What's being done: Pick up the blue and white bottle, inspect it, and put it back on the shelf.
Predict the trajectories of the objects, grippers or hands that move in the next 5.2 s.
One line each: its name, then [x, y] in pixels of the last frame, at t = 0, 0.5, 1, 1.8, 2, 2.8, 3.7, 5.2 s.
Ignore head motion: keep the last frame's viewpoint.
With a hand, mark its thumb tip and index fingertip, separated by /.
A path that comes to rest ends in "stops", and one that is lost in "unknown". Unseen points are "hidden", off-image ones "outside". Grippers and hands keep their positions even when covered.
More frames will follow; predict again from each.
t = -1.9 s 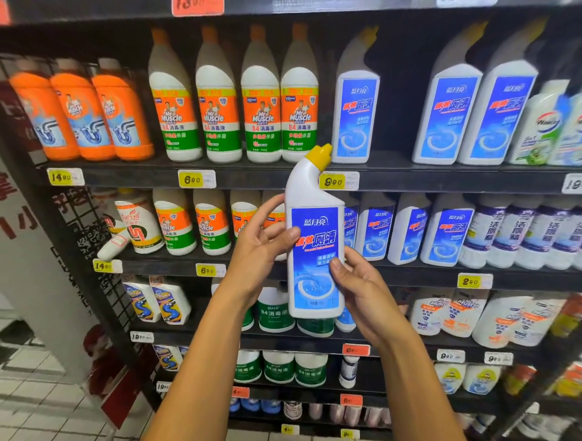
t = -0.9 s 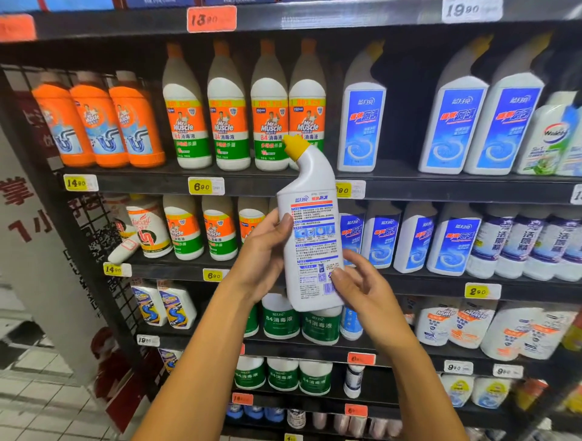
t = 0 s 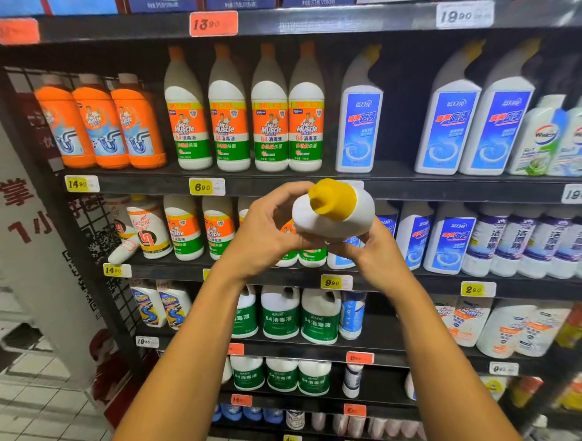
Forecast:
blue and white bottle with yellow cap: [333, 216] [315, 215] [324, 221] [320, 205] [317, 194] [313, 180] [409, 128] [404, 120]
left hand: [322, 246]/[322, 198] [313, 216]/[307, 185] [312, 179]/[315, 197] [309, 163]/[311, 168] [307, 165]/[306, 155] [330, 148]/[321, 139] [413, 102]/[411, 104] [399, 127]/[390, 76]
right hand: [327, 246]/[334, 212] [326, 270]/[321, 230] [339, 210]/[323, 213] [335, 204]/[323, 205] [328, 214]/[320, 209] [297, 207]/[314, 176] [394, 161]/[409, 145] [396, 145]/[425, 120]

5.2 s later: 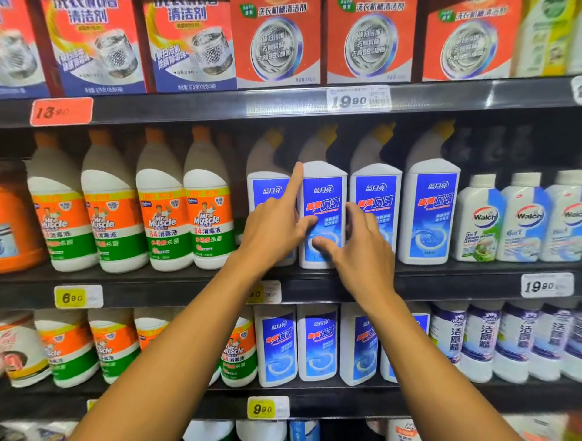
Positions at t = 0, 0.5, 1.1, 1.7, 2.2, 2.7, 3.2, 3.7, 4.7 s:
blue and white bottle with yellow cap: [375, 202] [375, 202] [374, 206] [377, 205] [383, 205] [350, 274] [281, 404] [266, 436] outside
left hand: [316, 215]/[296, 160] [308, 219]/[292, 171] [392, 178]/[370, 157] [396, 188]/[373, 154] [408, 197]/[391, 137] [334, 209]/[319, 185] [208, 351]/[230, 279] [194, 376]/[222, 316] outside/[256, 387]
right hand: [315, 236]/[347, 204] [337, 233]/[355, 210] [382, 231]/[397, 210] [377, 235]/[399, 207] [378, 241]/[403, 209] [361, 329]/[352, 306] outside outside outside

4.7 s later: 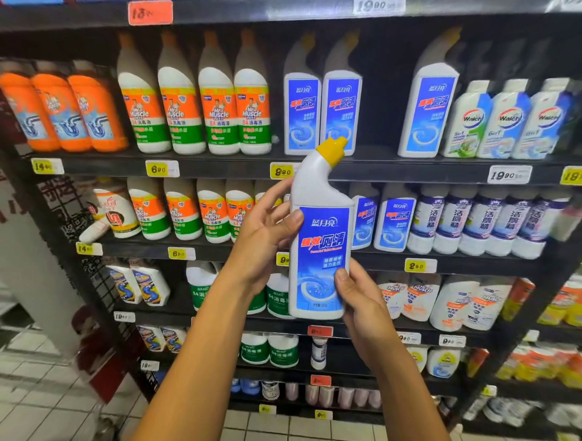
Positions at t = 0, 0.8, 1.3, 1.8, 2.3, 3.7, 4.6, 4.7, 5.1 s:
blue and white bottle with yellow cap: [320, 241] [321, 251] [318, 251] [318, 247] [331, 232] [319, 216] [329, 225] [330, 223] [335, 217]
left hand: [301, 209]/[297, 181] [304, 217]/[311, 226] [297, 211]/[299, 217] [304, 230]/[299, 193] [308, 256]/[320, 203] [336, 206]/[318, 192] [317, 203]/[325, 188] [323, 206]/[326, 184] [325, 247]/[326, 190]
right hand: [334, 266]/[323, 253] [348, 237]/[317, 242] [337, 247]/[307, 249] [327, 273]/[319, 255] [328, 260]/[326, 242] [310, 264]/[325, 235] [336, 280]/[342, 250] [335, 278]/[341, 249] [330, 250]/[333, 224]

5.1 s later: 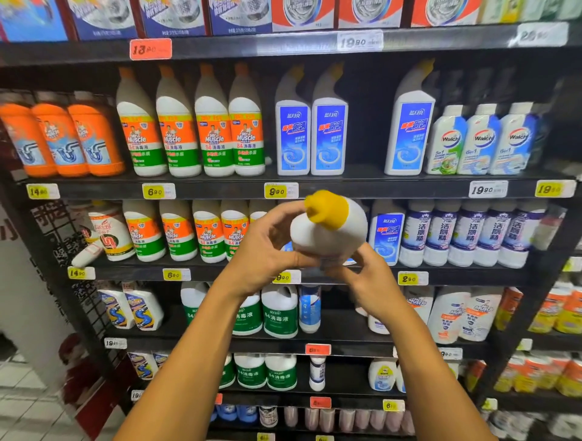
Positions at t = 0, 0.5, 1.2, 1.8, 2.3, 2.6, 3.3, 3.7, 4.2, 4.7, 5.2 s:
blue and white bottle with yellow cap: [328, 235] [319, 235] [311, 241] [322, 235] [338, 233] [353, 215] [384, 205] [371, 165] [373, 133] [371, 132] [371, 128]
left hand: [321, 263]/[319, 209] [313, 252]/[308, 202] [300, 203]/[305, 209] [310, 198]/[315, 211] [343, 211]/[333, 195] [362, 195]/[347, 184] [401, 167]/[375, 157] [386, 136]/[364, 124] [388, 118]/[365, 105] [381, 124]/[361, 95] [375, 136]/[360, 90]
right hand: [325, 266]/[327, 241] [320, 284]/[320, 251] [326, 272]/[309, 254] [333, 239]/[316, 241] [341, 269]/[348, 236] [330, 274]/[363, 217] [389, 235]/[386, 216] [370, 188]/[380, 179] [375, 148]/[378, 146] [371, 151]/[387, 136] [371, 156]/[386, 140]

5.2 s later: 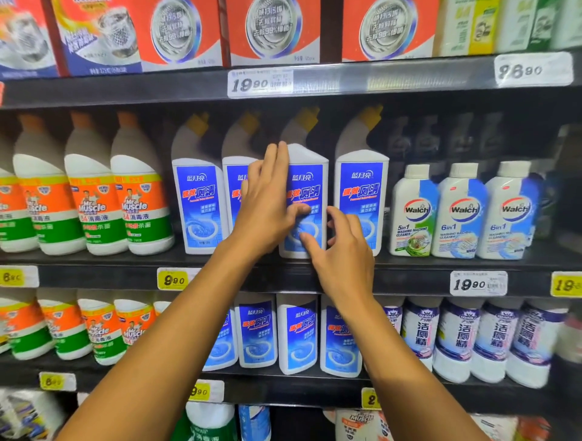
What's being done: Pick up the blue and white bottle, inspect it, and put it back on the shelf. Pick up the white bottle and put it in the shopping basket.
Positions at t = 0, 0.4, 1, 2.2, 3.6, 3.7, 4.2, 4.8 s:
blue and white bottle with yellow cap: [304, 194] [300, 195] [489, 334] stops
white bottle with blue cap: [387, 329] [387, 329] [387, 329] [393, 360] outside outside outside outside
left hand: [308, 206]/[282, 145] [306, 205]/[283, 148] [320, 328]/[325, 320] [372, 360]/[366, 347] outside outside outside outside
right hand: [303, 232]/[326, 209] [309, 236]/[328, 214] [411, 343]/[417, 333] [389, 382]/[401, 375] outside outside outside outside

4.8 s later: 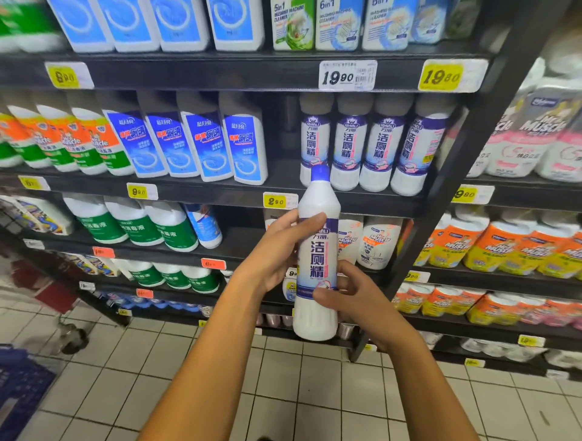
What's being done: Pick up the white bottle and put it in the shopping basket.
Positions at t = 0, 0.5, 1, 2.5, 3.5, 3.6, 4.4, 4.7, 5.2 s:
white bottle with blue cap: [317, 255] [319, 220] [322, 204] [338, 214] [307, 252] [295, 260] outside outside outside
left hand: [324, 219]/[325, 218] [328, 224]/[323, 171] [335, 213]/[323, 141] [343, 172]/[355, 150] [292, 216]/[304, 214] [277, 228]/[287, 228] outside outside outside
right hand: [310, 290]/[316, 265] [298, 268]/[306, 235] [304, 250]/[311, 212] [321, 263]/[330, 227] [319, 272]/[291, 268] [300, 283]/[279, 277] outside outside outside

